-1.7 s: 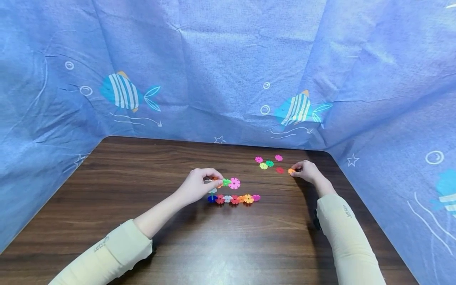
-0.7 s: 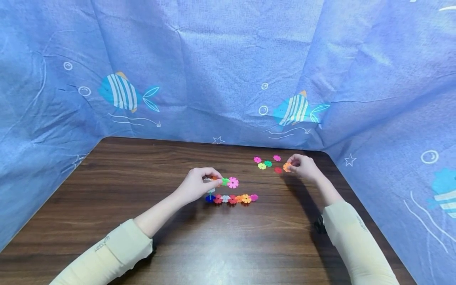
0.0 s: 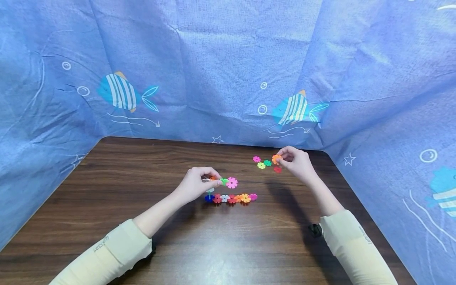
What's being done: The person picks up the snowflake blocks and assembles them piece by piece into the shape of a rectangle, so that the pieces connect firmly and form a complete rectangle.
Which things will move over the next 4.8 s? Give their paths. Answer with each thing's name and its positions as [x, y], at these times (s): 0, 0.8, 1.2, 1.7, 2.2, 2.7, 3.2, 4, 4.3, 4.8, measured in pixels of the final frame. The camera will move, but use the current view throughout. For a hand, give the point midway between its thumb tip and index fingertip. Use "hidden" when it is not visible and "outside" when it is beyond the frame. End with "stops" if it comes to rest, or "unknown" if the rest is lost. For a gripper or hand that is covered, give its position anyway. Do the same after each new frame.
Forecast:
orange snowflake block: [276, 159] [252, 171] [243, 181] [241, 182] stops
right hand: [279, 160] [252, 172] [244, 182] [240, 185] [240, 185] [239, 186] [239, 186] [267, 171] [275, 170] [279, 169]

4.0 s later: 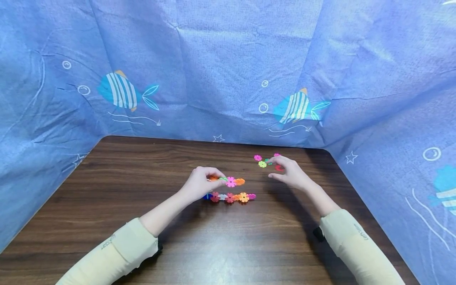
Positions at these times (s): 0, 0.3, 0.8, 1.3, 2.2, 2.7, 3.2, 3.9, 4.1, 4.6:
red snowflake block: [279, 168] [279, 168] [279, 168] [279, 170] [275, 168] [265, 169] [253, 178] [246, 183] [244, 184] [242, 185]
right hand: [269, 170] [276, 169] [280, 168] [281, 172] [276, 169] [267, 169] [254, 178] [246, 181] [244, 182] [242, 182]

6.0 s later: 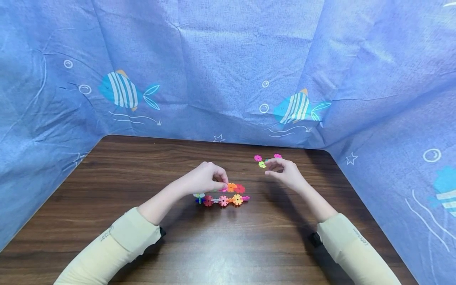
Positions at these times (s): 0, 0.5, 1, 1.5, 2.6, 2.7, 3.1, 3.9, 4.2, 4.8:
yellow-green snowflake block: [262, 165] [262, 165] [261, 164] [261, 164] [264, 162] [262, 163] [257, 171] [245, 181] stops
right hand: [266, 169] [268, 162] [264, 162] [264, 165] [266, 162] [265, 164] [261, 172] [250, 182] stops

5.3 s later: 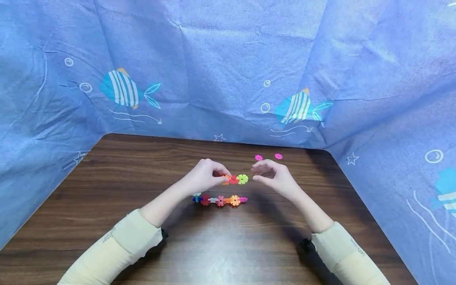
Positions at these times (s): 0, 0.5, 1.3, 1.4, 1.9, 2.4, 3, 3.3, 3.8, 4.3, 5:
multicolored snowflake block assembly: [213, 200] [212, 200] [211, 200] [211, 200] [211, 200] [211, 200] [219, 199] [224, 205] [229, 210] [232, 215] [233, 216]
orange snowflake block: [226, 180] [226, 178] [224, 177] [223, 177] [223, 177] [223, 175] [217, 165] [216, 169] [216, 174] [217, 178] [218, 178]
red snowflake block: [234, 180] [233, 179] [232, 177] [231, 176] [230, 176] [230, 174] [223, 160] [221, 164] [220, 168] [221, 172] [222, 173]
yellow-green snowflake block: [242, 179] [241, 177] [240, 175] [240, 175] [239, 175] [238, 172] [229, 154] [226, 157] [225, 161] [225, 164] [225, 166]
green snowflake block: [269, 161] [269, 161] [269, 161] [269, 161] [268, 162] [268, 164] [266, 161] [260, 156] [246, 160] [235, 168] [234, 170]
left hand: [230, 180] [229, 179] [227, 177] [227, 177] [226, 177] [225, 175] [219, 163] [217, 166] [216, 170] stops
right hand: [254, 174] [264, 165] [272, 160] [271, 161] [270, 163] [270, 166] [267, 161] [262, 157] [248, 162] [239, 171] [237, 173]

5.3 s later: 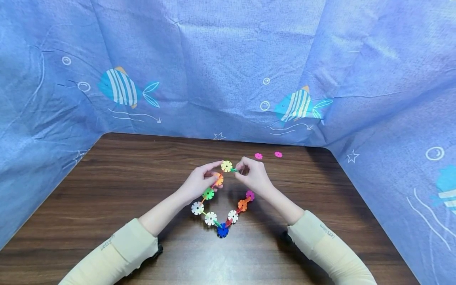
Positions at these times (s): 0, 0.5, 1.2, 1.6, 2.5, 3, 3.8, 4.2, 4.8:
orange snowflake block: [218, 180] [215, 183] [213, 185] [212, 186] [207, 188] [205, 190] stops
red snowflake block: [222, 173] [219, 177] [218, 179] [216, 179] [210, 181] [208, 183] stops
yellow-green snowflake block: [227, 166] [224, 170] [223, 172] [221, 172] [214, 174] [212, 175] stops
green snowflake block: [234, 170] [231, 175] [230, 177] [228, 176] [221, 178] stops
left hand: [220, 170] [222, 170] [221, 172] [219, 173] [211, 174] [209, 176] stops
right hand: [236, 173] [233, 179] [232, 180] [227, 178] [256, 163] [261, 158] [260, 156] [261, 158] [260, 154]

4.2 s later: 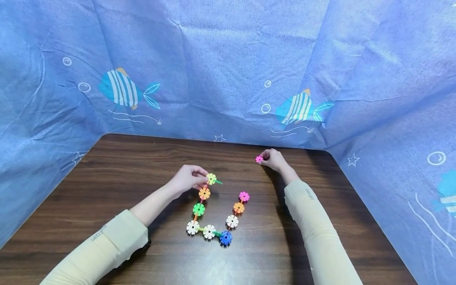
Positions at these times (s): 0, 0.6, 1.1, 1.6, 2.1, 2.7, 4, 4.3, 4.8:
pink snowflake block: [259, 159] [257, 158] [252, 157] [243, 164] [233, 178] [229, 183] stops
left hand: [208, 179] [207, 178] [206, 177] [207, 176] [208, 175] [210, 176] [213, 180] [214, 180] [222, 183]
right hand: [261, 161] [260, 157] [254, 156] [246, 161] [235, 177] [230, 181] stops

